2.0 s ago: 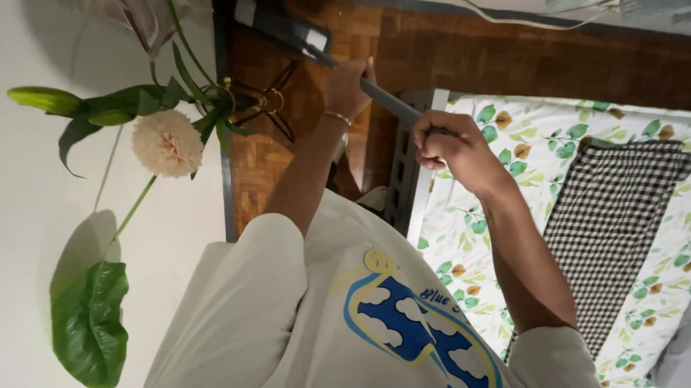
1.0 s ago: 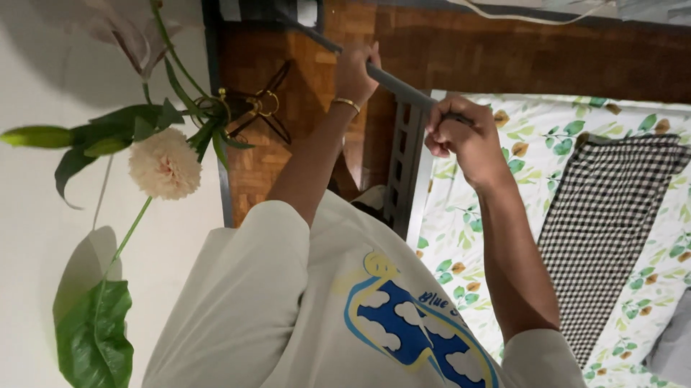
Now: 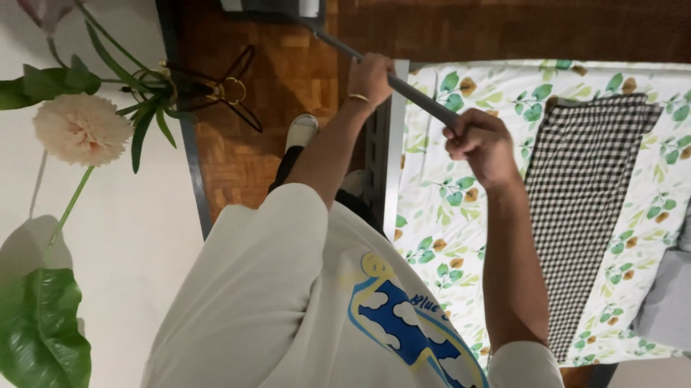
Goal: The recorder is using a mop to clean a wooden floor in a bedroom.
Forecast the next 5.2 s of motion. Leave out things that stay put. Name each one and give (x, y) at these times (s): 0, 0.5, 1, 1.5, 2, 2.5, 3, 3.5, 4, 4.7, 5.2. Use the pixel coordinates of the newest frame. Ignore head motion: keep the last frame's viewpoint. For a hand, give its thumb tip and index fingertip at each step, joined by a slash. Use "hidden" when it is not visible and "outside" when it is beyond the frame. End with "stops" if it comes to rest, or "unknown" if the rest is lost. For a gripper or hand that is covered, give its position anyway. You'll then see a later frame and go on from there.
gray flat mop: (348, 52) (292, 53) (350, 83) (389, 81) (355, 60) (315, 44) (321, 26) (432, 33) (516, 59) outside outside
left hand: (396, 76)/(392, 81) (337, 64)/(333, 78) (399, 98)/(395, 104) (436, 101)/(429, 107) (398, 87)/(391, 98) (356, 71)/(343, 85) (357, 53)/(346, 74) (421, 68)/(421, 68) (487, 92)/(468, 93) (434, 31)/(429, 16) outside
right hand: (465, 148)/(461, 134) (405, 142)/(398, 127) (471, 183)/(467, 160) (505, 191)/(503, 172) (448, 175)/(445, 160) (375, 171)/(369, 155) (354, 132)/(353, 127) (413, 129)/(419, 118) (452, 107)/(464, 95) outside outside

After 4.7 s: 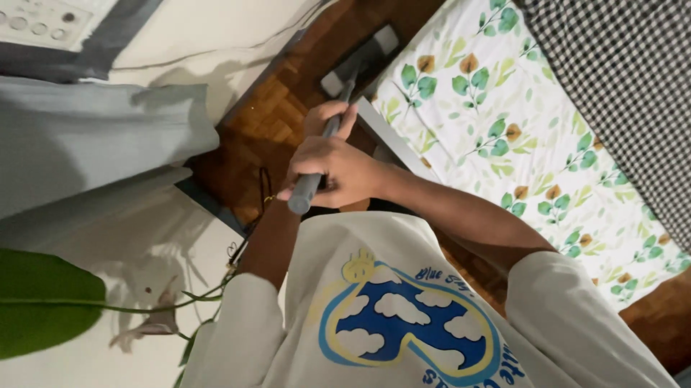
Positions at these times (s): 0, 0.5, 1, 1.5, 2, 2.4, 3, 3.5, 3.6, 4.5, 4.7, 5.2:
gray flat mop: (345, 95) (276, 86) (287, 83) (294, 92) (308, 83) (308, 85) (311, 91) (312, 113) (316, 116) (301, 76) (310, 67) (286, 64)
left hand: (358, 111)/(346, 105) (106, 96)/(145, 98) (130, 89)/(146, 140) (148, 152)/(147, 153) (324, 171)/(311, 185) (323, 163)/(308, 188) (244, 162)/(246, 183) (285, 146)/(284, 165) (278, 147)/(269, 174) (268, 166)/(259, 193) (284, 162)/(273, 187) (241, 150)/(230, 185)
right hand: (292, 205)/(297, 192) (223, 114)/(212, 94) (234, 116)/(233, 103) (249, 133)/(251, 126) (318, 110)/(327, 122) (322, 112)/(345, 116) (287, 124)/(309, 123) (309, 97)/(329, 110) (319, 99)/(335, 99) (307, 98)/(307, 102) (314, 94)/(313, 98) (282, 90)/(282, 90)

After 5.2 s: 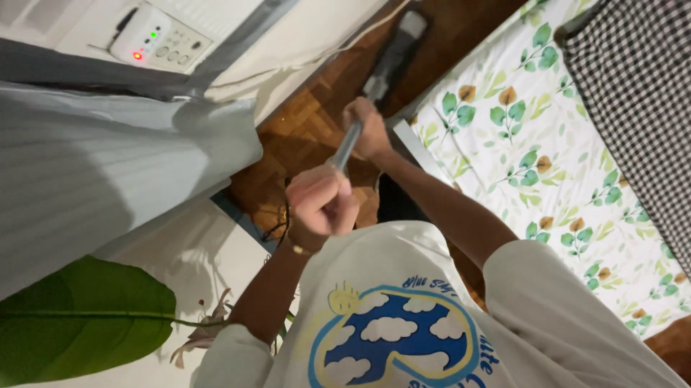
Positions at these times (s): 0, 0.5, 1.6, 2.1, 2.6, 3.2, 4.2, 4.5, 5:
gray flat mop: (373, 95) (354, 86) (412, 53) (444, 30) (449, 15) (393, 104) (472, 71) (486, 47) (470, 47)
left hand: (349, 181)/(332, 212) (358, 196)/(344, 212) (453, 162)/(424, 183) (467, 128)/(439, 145) (439, 102)/(428, 120) (338, 158)/(322, 199) (469, 122)/(448, 141) (485, 73)/(466, 94) (463, 51)/(441, 98)
right hand: (348, 113)/(346, 113) (343, 108)/(340, 96) (391, 82)/(389, 77) (416, 65)/(417, 64) (408, 60)/(425, 44) (352, 136)/(370, 123) (436, 92)/(460, 79) (458, 79)/(475, 48) (422, 89)/(439, 78)

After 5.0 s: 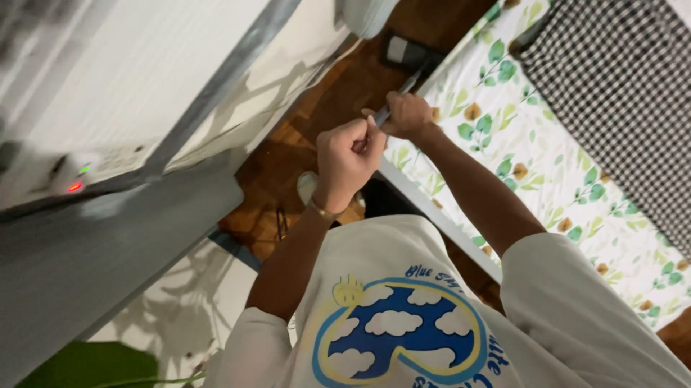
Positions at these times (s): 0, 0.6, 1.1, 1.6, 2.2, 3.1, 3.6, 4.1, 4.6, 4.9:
gray flat mop: (405, 89) (327, 148) (353, 125) (414, 65) (426, 35) (367, 120) (392, 89) (425, 16) (398, 53) (374, 83)
left hand: (367, 120)/(356, 162) (251, 179)/(246, 225) (302, 187)/(289, 216) (387, 122)/(375, 153) (417, 101)/(404, 128) (374, 206)/(349, 237) (407, 170)/(387, 190) (450, 87)/(431, 103) (416, 112)/(390, 136) (385, 146)/(349, 171)
right hand: (382, 120)/(396, 108) (318, 155)/(323, 140) (340, 136)/(343, 132) (387, 94)/(388, 90) (401, 75)/(400, 71) (374, 121)/(372, 129) (378, 100)/(386, 101) (405, 42)/(410, 45) (380, 72)/(382, 75) (366, 92)/(364, 99)

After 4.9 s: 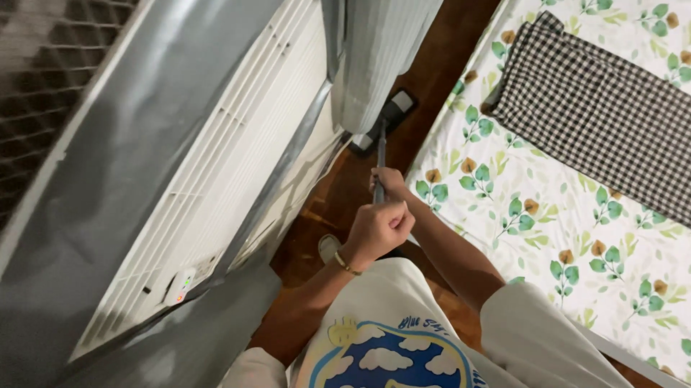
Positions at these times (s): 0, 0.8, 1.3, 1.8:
gray flat mop: (381, 161) (420, 89) (414, 105) (390, 191)
left hand: (405, 206)/(383, 231) (431, 140)/(417, 146) (418, 146)/(405, 160) (404, 244)/(387, 265)
right hand: (374, 168)/(374, 174) (410, 109)/(415, 106) (401, 129)/(399, 125) (367, 212)/(374, 198)

